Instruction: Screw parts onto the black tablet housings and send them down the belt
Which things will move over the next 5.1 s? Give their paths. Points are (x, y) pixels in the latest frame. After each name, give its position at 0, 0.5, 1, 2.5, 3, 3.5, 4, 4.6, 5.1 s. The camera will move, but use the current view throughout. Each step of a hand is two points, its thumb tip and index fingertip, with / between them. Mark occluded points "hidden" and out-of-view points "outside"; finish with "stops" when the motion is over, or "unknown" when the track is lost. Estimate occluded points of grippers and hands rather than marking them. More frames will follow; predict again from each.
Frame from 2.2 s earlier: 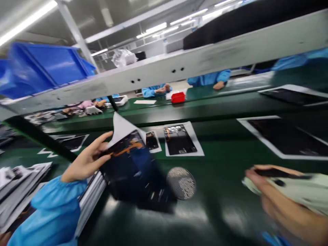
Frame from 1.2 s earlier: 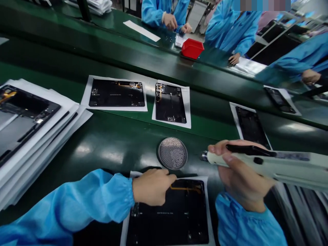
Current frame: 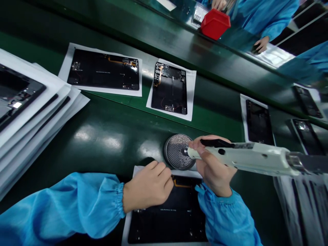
white electric screwdriver: (243, 156) (280, 227) (255, 214) (235, 225) (237, 225) (239, 224) (243, 213) stops
left hand: (168, 178)/(166, 181) (172, 177)/(170, 175) (171, 183)/(166, 182) (173, 184)/(168, 184) (172, 184)/(168, 185) (174, 184)/(169, 186) (172, 181)/(171, 177) (171, 191)/(168, 186) (169, 193)/(166, 185)
right hand: (199, 146)/(204, 139) (208, 191)/(217, 184) (197, 185)/(204, 178) (198, 201)/(204, 193) (200, 202)/(208, 195) (201, 202)/(210, 196) (207, 196)/(219, 184) (197, 189)/(204, 182) (199, 190)/(205, 181)

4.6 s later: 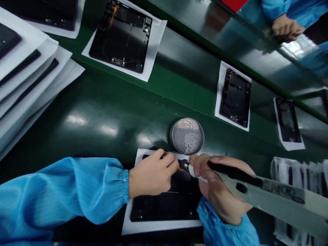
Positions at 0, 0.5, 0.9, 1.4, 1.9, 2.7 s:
white electric screwdriver: (264, 193) (265, 193) (259, 192) (253, 191) (281, 162) (284, 169)
left hand: (172, 174)/(169, 170) (170, 175)/(167, 168) (169, 175)/(166, 168) (171, 173)/(169, 166) (174, 175)/(177, 162) (173, 176)/(175, 161)
right hand: (204, 171)/(216, 163) (207, 172)/(218, 162) (204, 170)/(215, 162) (201, 172)/(210, 165) (219, 143)/(232, 135) (227, 151)/(240, 141)

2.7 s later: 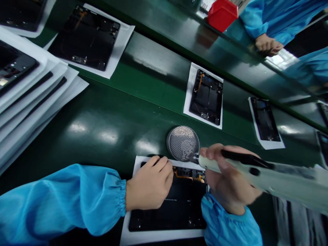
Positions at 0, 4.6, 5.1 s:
white electric screwdriver: (266, 176) outside outside
black tablet housing on white sheet: (207, 97) (163, 77) (150, 74)
left hand: (172, 184)/(173, 169) (167, 73)/(162, 65) (139, 62)/(132, 57)
right hand: (219, 160)/(229, 150) outside (303, 152)/(288, 147)

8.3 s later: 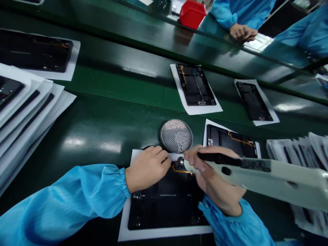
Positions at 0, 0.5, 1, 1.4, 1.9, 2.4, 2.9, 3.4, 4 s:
white electric screwdriver: hidden (244, 174) (234, 172) (243, 177) (244, 138) (237, 137) (242, 175) (225, 171) (211, 180)
left hand: (169, 163)/(167, 163) (170, 169)/(166, 168) (169, 173)/(164, 172) (170, 173)/(169, 168) (169, 173)/(170, 167) (169, 173)/(170, 167) (167, 173)/(166, 167) (169, 171)/(165, 169) (168, 171)/(160, 173)

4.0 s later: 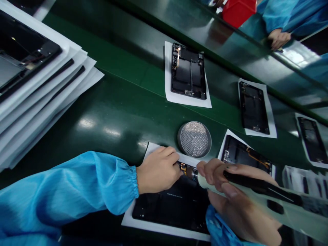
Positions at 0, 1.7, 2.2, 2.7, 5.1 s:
white electric screwdriver: (269, 204) (278, 209) (279, 209) (273, 191) hidden
left hand: (183, 172)/(173, 172) (185, 175)/(182, 169) (184, 172)/(179, 173) (182, 173)/(176, 172) (111, 37)/(104, 37)
right hand: (224, 184)/(235, 172) (233, 189)/(246, 177) (230, 190)/(244, 178) (219, 171)/(230, 163) unknown

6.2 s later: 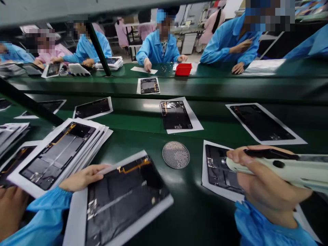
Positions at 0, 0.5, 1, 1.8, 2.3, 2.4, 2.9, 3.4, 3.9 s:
white electric screwdriver: (284, 169) (204, 145) (199, 145) (201, 160) (209, 178) (209, 178) (206, 178) (204, 181) (203, 147)
black tablet housing on white sheet: (123, 198) (176, 210) (176, 209) (176, 217) stops
left hand: (105, 176)/(115, 169) (163, 178)/(167, 177) (167, 179)/(166, 182) (170, 183)/(170, 185) (178, 185)/(174, 186) (177, 188)/(174, 188) (177, 193)/(174, 192) (176, 193)/(173, 194) (176, 192)/(177, 189)
right hand: (243, 155)/(253, 152) (182, 146)/(186, 142) (180, 147)/(182, 143) (188, 159)/(188, 153) (185, 174)/(185, 168) (184, 174)/(184, 168) (182, 176)/(182, 169) (180, 180)/(180, 174) (181, 147)/(186, 143)

